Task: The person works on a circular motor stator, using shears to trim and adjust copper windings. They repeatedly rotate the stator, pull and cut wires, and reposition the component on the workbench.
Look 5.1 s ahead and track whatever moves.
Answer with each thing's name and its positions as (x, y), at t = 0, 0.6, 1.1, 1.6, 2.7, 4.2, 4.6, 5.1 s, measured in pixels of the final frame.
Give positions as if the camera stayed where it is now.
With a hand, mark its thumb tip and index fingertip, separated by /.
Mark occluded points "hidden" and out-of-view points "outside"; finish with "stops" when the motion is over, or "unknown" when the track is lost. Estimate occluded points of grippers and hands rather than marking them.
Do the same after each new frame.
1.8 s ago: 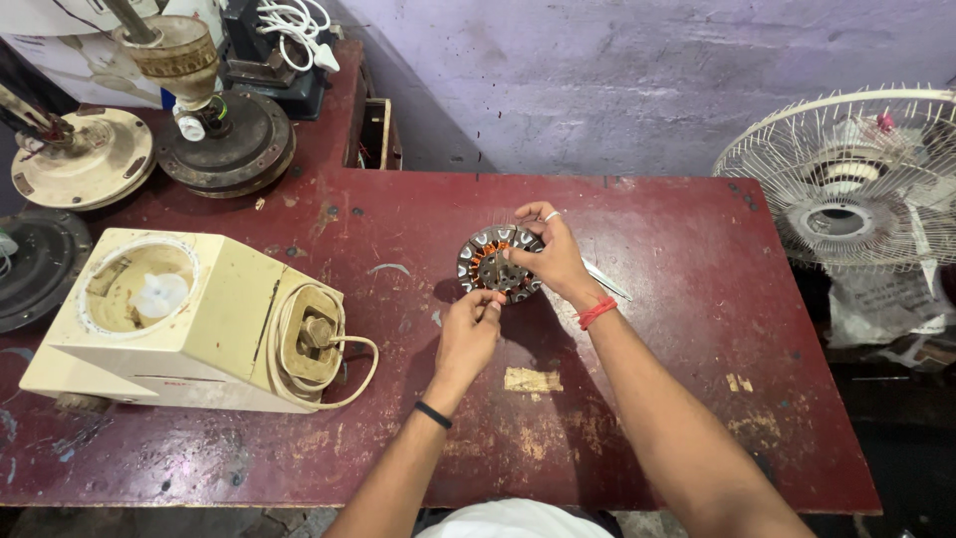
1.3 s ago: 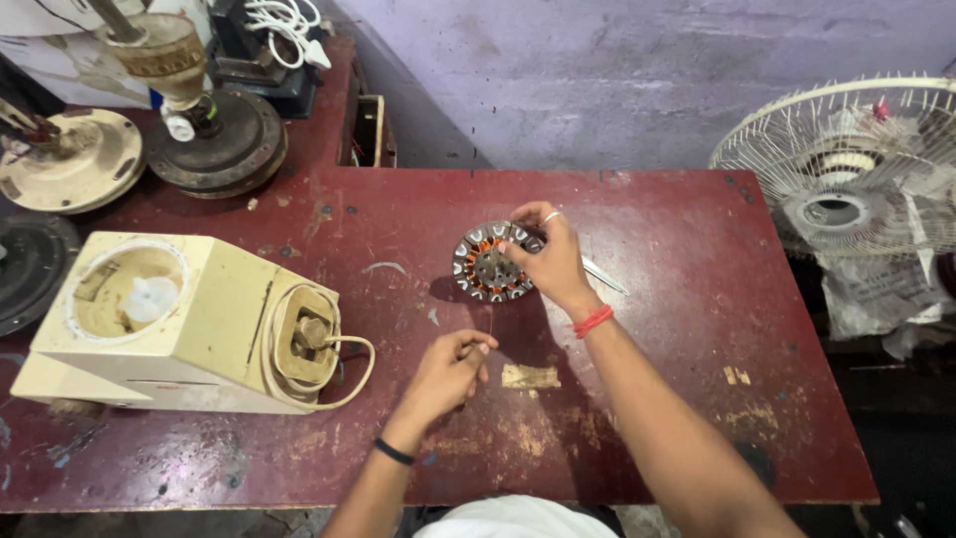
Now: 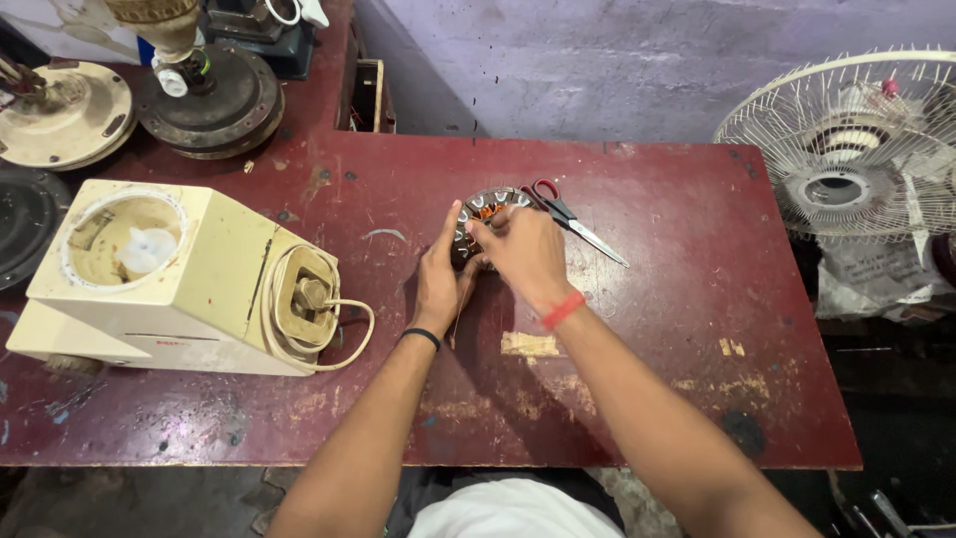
left hand: (485, 258)/(454, 198) (487, 262)/(454, 200) (488, 261)/(451, 200) (479, 264)/(452, 201) (487, 304)/(499, 298) (491, 200)/(481, 200) (492, 208)/(484, 206) (491, 230)/(481, 228)
right hand: (474, 227)/(493, 231) (442, 407)/(475, 411) (467, 357)/(474, 357) (472, 234)/(491, 243) (501, 251)/(487, 232) (508, 216)/(500, 182) (505, 216)/(496, 199) (503, 228)/(500, 207)

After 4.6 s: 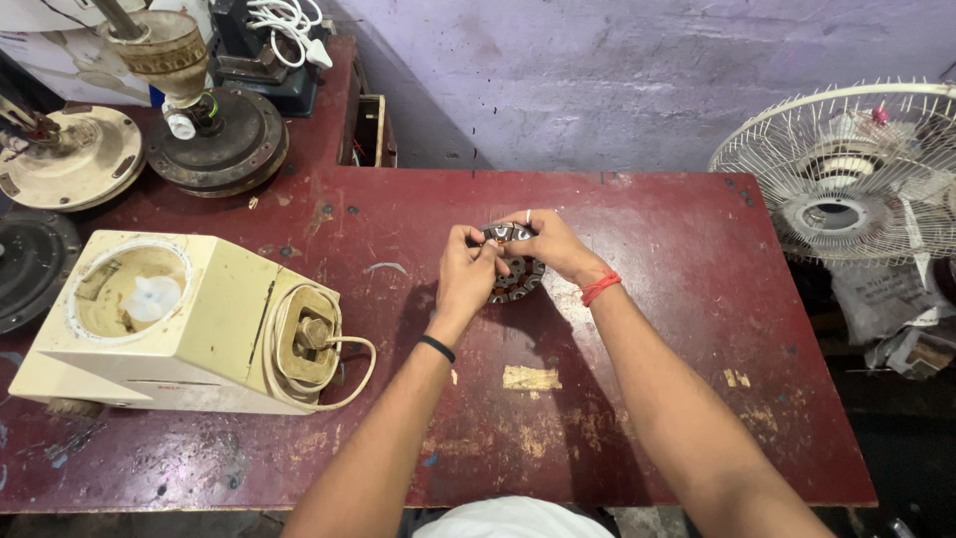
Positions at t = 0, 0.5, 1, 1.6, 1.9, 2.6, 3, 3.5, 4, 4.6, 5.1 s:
left hand: (491, 242)/(483, 240) (491, 264)/(481, 261) (488, 267)/(485, 260) (486, 278)/(496, 277) (485, 277)/(497, 276) (490, 291)/(500, 292) (496, 310)/(504, 306) (487, 337)/(499, 337) (498, 282)/(502, 283) (481, 286)/(489, 283) (472, 386)/(488, 382)
right hand: (505, 249)/(496, 233) (502, 261)/(499, 241) (501, 254)/(505, 234) (503, 255)/(502, 240) (502, 254)/(504, 235) (503, 255)/(505, 233) (501, 251)/(512, 216) (504, 248)/(521, 216) stops

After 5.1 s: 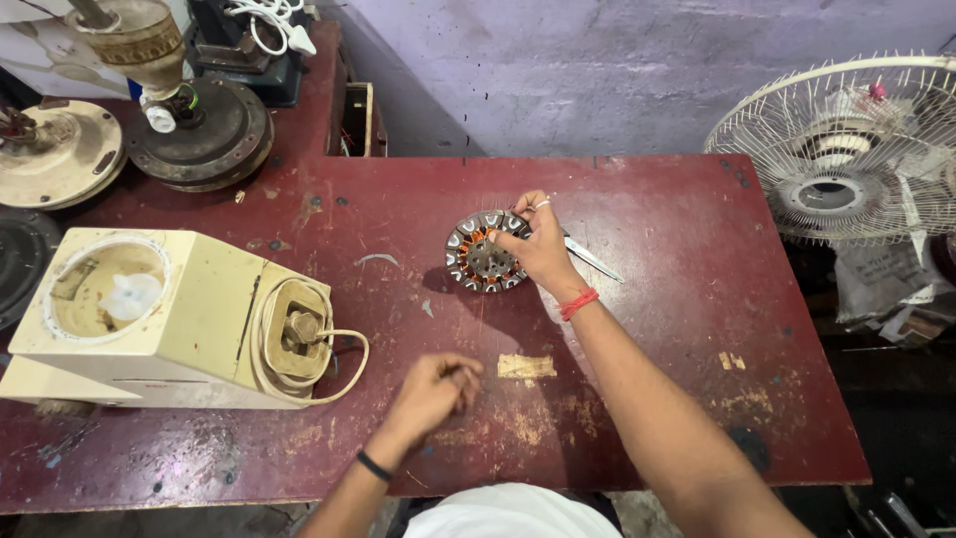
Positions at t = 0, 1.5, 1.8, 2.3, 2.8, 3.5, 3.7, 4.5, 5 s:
left hand: (465, 377)/(481, 373) (471, 286)/(463, 283) (486, 252)/(485, 254) (472, 372)/(476, 369) (477, 368)/(483, 381) (480, 244)/(495, 263) (486, 235)/(500, 257) (480, 230)/(494, 249) (471, 267)/(490, 260)
right hand: (494, 236)/(516, 210) (493, 239)/(513, 217) (493, 239)/(513, 216) (495, 239)/(516, 216) (486, 261)/(483, 243) (500, 235)/(508, 226) (501, 237)/(506, 214) (498, 235)/(488, 219) (502, 245)/(497, 232)

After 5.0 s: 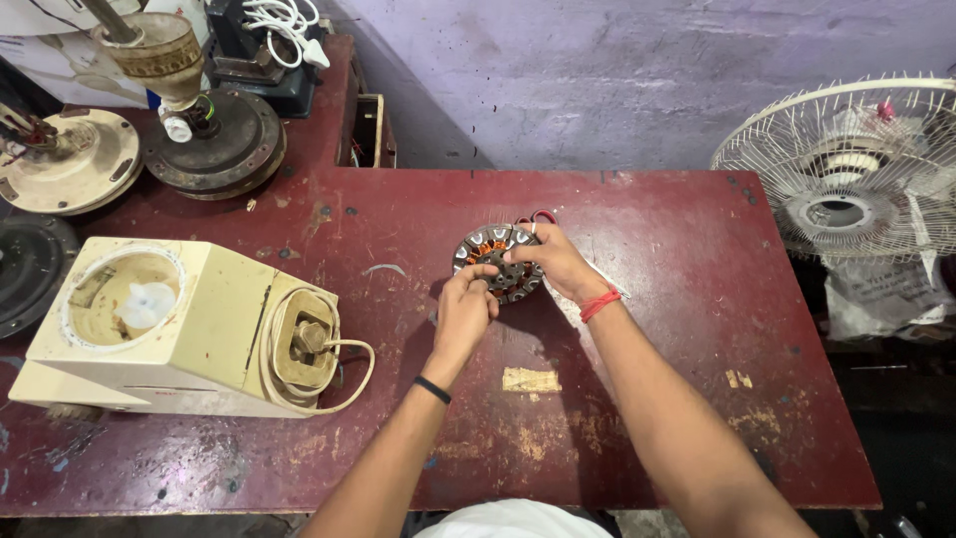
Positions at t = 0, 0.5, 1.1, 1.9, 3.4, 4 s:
left hand: (477, 280)/(496, 273) (478, 288)/(494, 280) (477, 274)/(488, 270) (481, 290)/(495, 294) (433, 497)/(448, 504) (458, 420)/(466, 397)
right hand: (508, 258)/(504, 245) (507, 263)/(509, 230) (502, 256)/(508, 224) (504, 257)/(509, 231) (508, 260)/(513, 235) (512, 257)/(533, 223)

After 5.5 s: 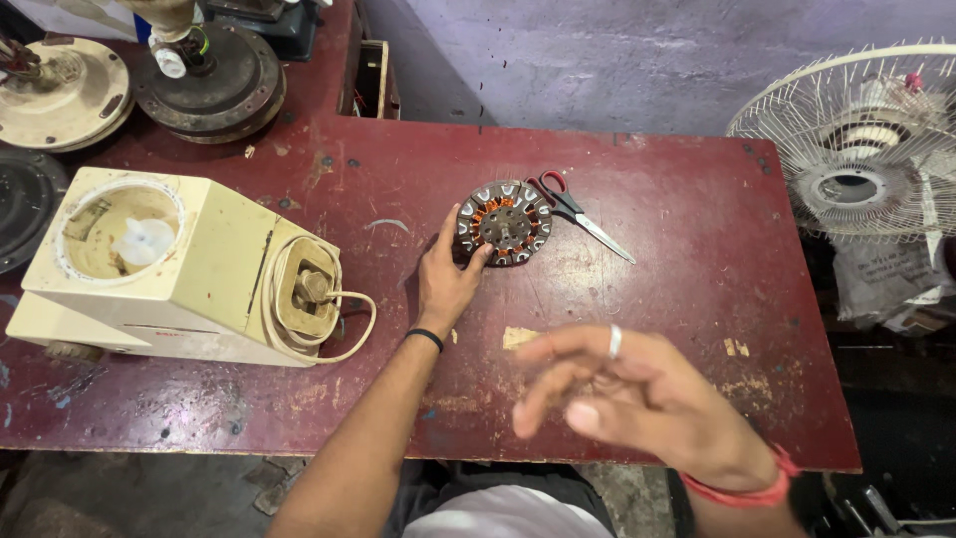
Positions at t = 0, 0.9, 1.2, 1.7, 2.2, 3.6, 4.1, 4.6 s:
left hand: (490, 248)/(455, 203) (490, 263)/(505, 262) (496, 280)/(508, 283) (491, 185)/(482, 176) (498, 180)/(485, 180) (502, 196)/(492, 191) (505, 199)/(493, 204) (492, 196)/(498, 206)
right hand: (573, 414)/(520, 361) (513, 233)/(496, 206) (510, 231)/(500, 217) (519, 201)/(519, 194) (516, 203)/(510, 168) (524, 195)/(509, 183) stops

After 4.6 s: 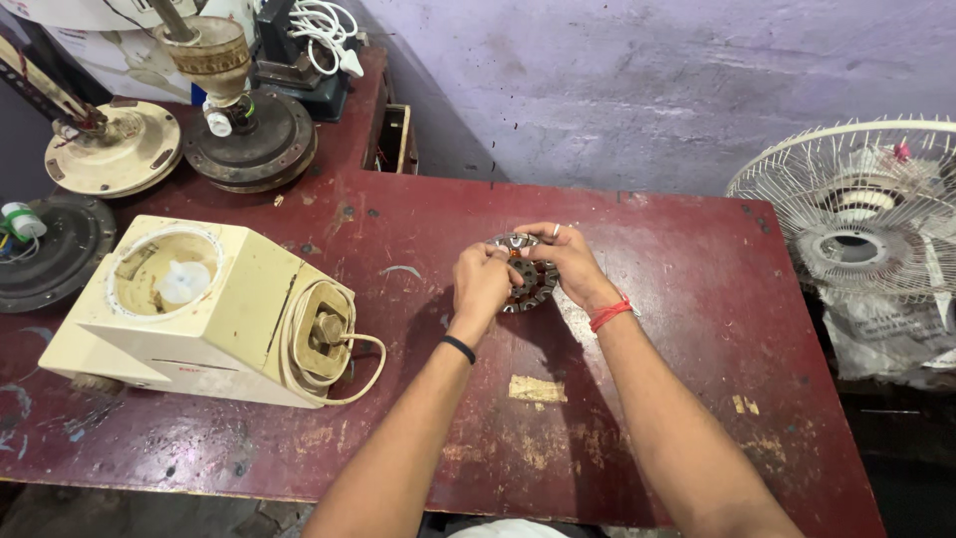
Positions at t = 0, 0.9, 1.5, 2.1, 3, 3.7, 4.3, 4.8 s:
circular motor stator with copper windings: (518, 272) (512, 269) (513, 268) (506, 274) (496, 274) stops
left hand: (502, 248)/(508, 258) (502, 284)/(510, 280) (497, 300)/(509, 302) (478, 382)/(492, 376) (483, 284)/(465, 236) (489, 281)/(465, 236) (489, 283)/(464, 238) (481, 297)/(453, 252)
right hand: (527, 251)/(516, 232) (515, 265)/(517, 246) (516, 263)/(519, 244) (514, 271)/(518, 237) (491, 287)/(482, 276) (453, 452)/(422, 443) (460, 390)/(453, 383) (492, 296)/(475, 281)

